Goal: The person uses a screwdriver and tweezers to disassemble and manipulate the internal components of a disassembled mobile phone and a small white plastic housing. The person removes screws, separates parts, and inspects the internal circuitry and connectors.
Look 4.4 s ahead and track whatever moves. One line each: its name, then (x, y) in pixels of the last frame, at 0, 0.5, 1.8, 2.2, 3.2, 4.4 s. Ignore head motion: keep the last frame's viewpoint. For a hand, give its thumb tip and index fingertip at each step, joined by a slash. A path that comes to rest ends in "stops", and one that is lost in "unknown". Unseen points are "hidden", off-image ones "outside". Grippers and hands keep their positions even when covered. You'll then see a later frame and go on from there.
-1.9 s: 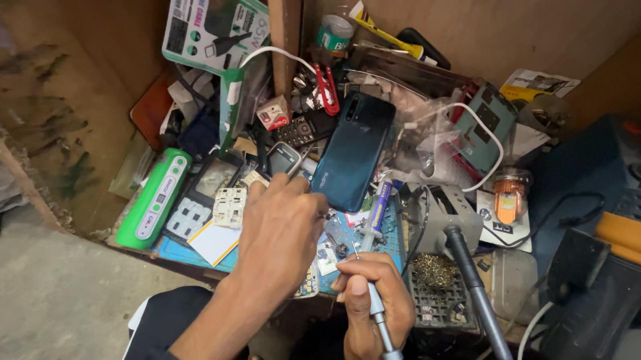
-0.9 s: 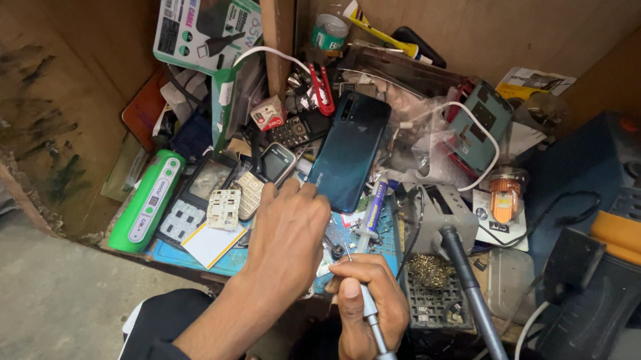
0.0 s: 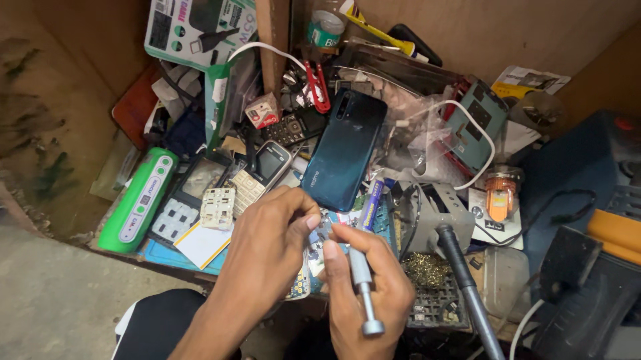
silver precision screwdriver: (364, 284) (365, 271) (381, 301) (373, 301) (381, 303) (397, 299)
left hand: (308, 218)/(304, 218) (310, 210)/(309, 213) (310, 223)/(318, 218) (314, 226)/(319, 220) (314, 232)/(317, 224) (319, 237)/(323, 226)
right hand: (331, 247)/(337, 229) (330, 234)/(334, 222) (348, 259)/(347, 242) (338, 259)/(348, 255) (345, 262)/(355, 254) (384, 260)/(364, 239)

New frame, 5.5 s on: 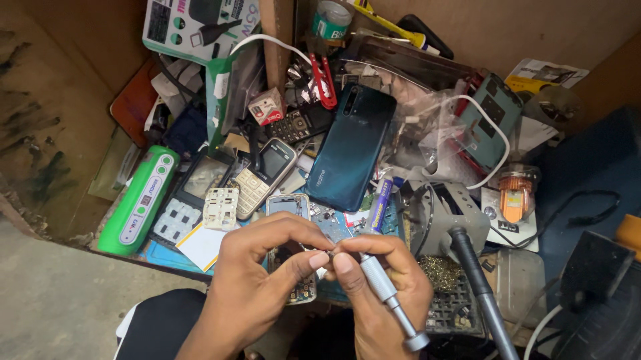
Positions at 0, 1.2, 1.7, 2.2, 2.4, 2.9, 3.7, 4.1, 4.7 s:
silver precision screwdriver: (389, 296) (380, 306) (371, 314) (362, 306) (353, 307) (360, 302) (370, 252) (359, 275) (371, 283)
opened white phone with blue circuit board: (291, 250) (291, 250) (291, 250) (291, 250) (283, 257) (291, 256) (271, 169) (266, 166) (271, 161)
tiny metal connector: (332, 254) (325, 248) (326, 253) hidden hidden hidden hidden hidden (324, 230)
left hand: (324, 259)/(324, 249) (311, 243)/(315, 263) (316, 250)/(319, 264) (246, 270)/(242, 278) (268, 282)/(258, 275) (290, 296)/(269, 249) (289, 200)/(271, 170) (282, 213)/(256, 184) (278, 213)/(255, 184)
right hand: (340, 256)/(347, 244) (329, 266)/(335, 238) (327, 263)/(332, 248) (321, 258)/(326, 248) (317, 267)/(325, 253) (324, 261)/(331, 254) (329, 206)/(329, 197) (322, 231)/(321, 216) (327, 244)/(332, 228)

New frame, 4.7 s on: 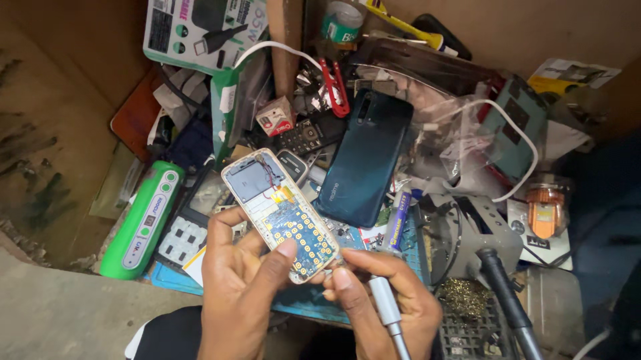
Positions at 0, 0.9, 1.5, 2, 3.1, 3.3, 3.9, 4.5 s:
silver precision screwdriver: (392, 320) (400, 334) (397, 335) (394, 338) stops
opened white phone with blue circuit board: (281, 216) (298, 224) (299, 228) (302, 232) (304, 234) (304, 233) (305, 231) (301, 234)
tiny metal connector: (340, 259) (337, 284) (333, 289) (330, 291) (327, 298) stops
left hand: (290, 244)/(265, 211) (286, 250)/(287, 209) (286, 257)/(287, 215) (281, 254)/(295, 217) (280, 259)/(296, 213) (280, 262)/(299, 215) (279, 264)/(294, 216) (278, 265)/(294, 214)
right hand: (342, 275)/(347, 256) (340, 288)/(349, 270) (334, 297)/(340, 278) (330, 302)/(337, 280) (333, 300)/(340, 288) stops

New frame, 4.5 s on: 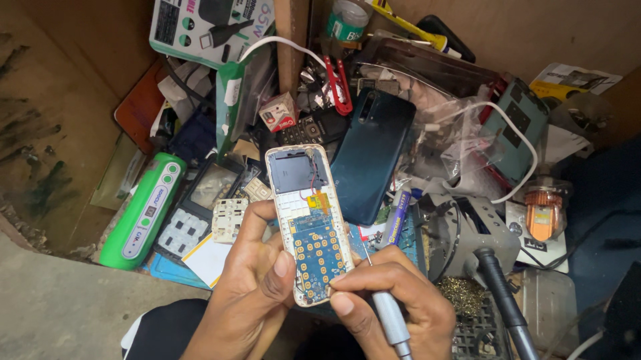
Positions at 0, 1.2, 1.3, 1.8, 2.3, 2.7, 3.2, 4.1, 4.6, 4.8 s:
silver precision screwdriver: (399, 338) (398, 343) (397, 343) (394, 344) (397, 344) (397, 344) (398, 343) (391, 350) stops

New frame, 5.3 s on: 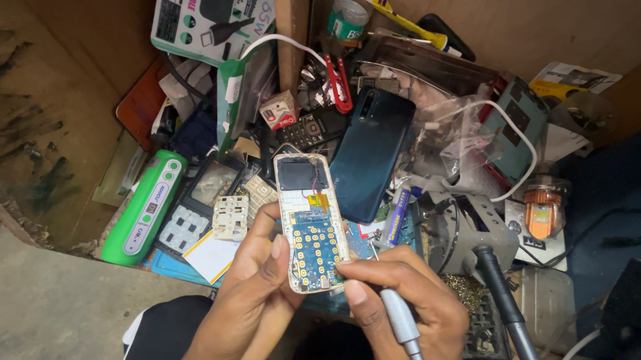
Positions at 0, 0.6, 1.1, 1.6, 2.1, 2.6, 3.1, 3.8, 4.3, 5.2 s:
silver precision screwdriver: (408, 336) (392, 347) (391, 338) (391, 335) (395, 334) (398, 327) (398, 327) (403, 330) (411, 330) (382, 329)
opened white phone with blue circuit board: (311, 223) (316, 227) (316, 230) (316, 229) (318, 229) (321, 232) (322, 232) (318, 228) (310, 223) (316, 224)
left hand: (275, 245)/(298, 203) (279, 239)/(302, 209) (282, 236)/(304, 217) (284, 235)/(301, 217) (286, 236)/(304, 220) (293, 236)/(308, 224) (293, 237)/(310, 220) (286, 241)/(303, 215) (275, 237)/(295, 205) (283, 240)/(299, 205)
right hand: (349, 284)/(347, 267) (332, 296)/(334, 276) (331, 296)/(332, 272) (331, 294)/(331, 270) (335, 293)/(332, 274) (334, 294)/(332, 281) (334, 296)/(331, 283) (342, 293)/(341, 276) (354, 286)/(353, 271) (325, 295)/(327, 276)

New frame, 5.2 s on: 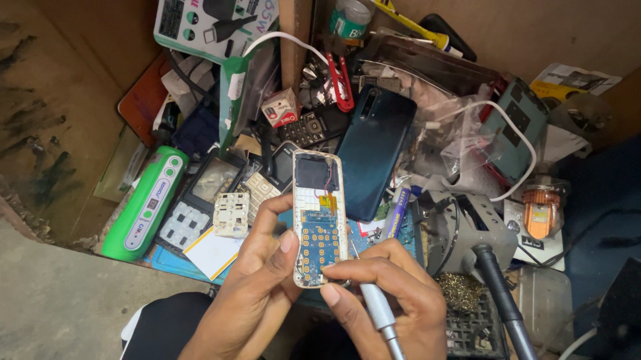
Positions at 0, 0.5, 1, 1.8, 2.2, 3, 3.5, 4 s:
silver precision screwdriver: (385, 324) (392, 324) (388, 326) (389, 326) (389, 326) (401, 324) (421, 310) (396, 318)
opened white phone with blue circuit board: (320, 219) (320, 219) (320, 220) (320, 220) (320, 220) (317, 218) (307, 212) (307, 211)
tiny metal connector: (324, 279) (325, 279) hidden hidden hidden (321, 280) (313, 270) (312, 267)
left hand: (288, 234)/(303, 199) (289, 233)/(303, 199) (288, 234)/(303, 198) (289, 235)/(303, 196) (292, 234)/(304, 198) (287, 233)/(303, 195) (277, 228)/(297, 191) (275, 225)/(292, 189)
right hand: (329, 289)/(331, 270) (332, 286)/(333, 270) (328, 291)/(331, 272) (329, 291)/(331, 272) (329, 291)/(331, 272) (337, 297)/(341, 261) (381, 283)/(380, 260) (347, 284)/(358, 284)

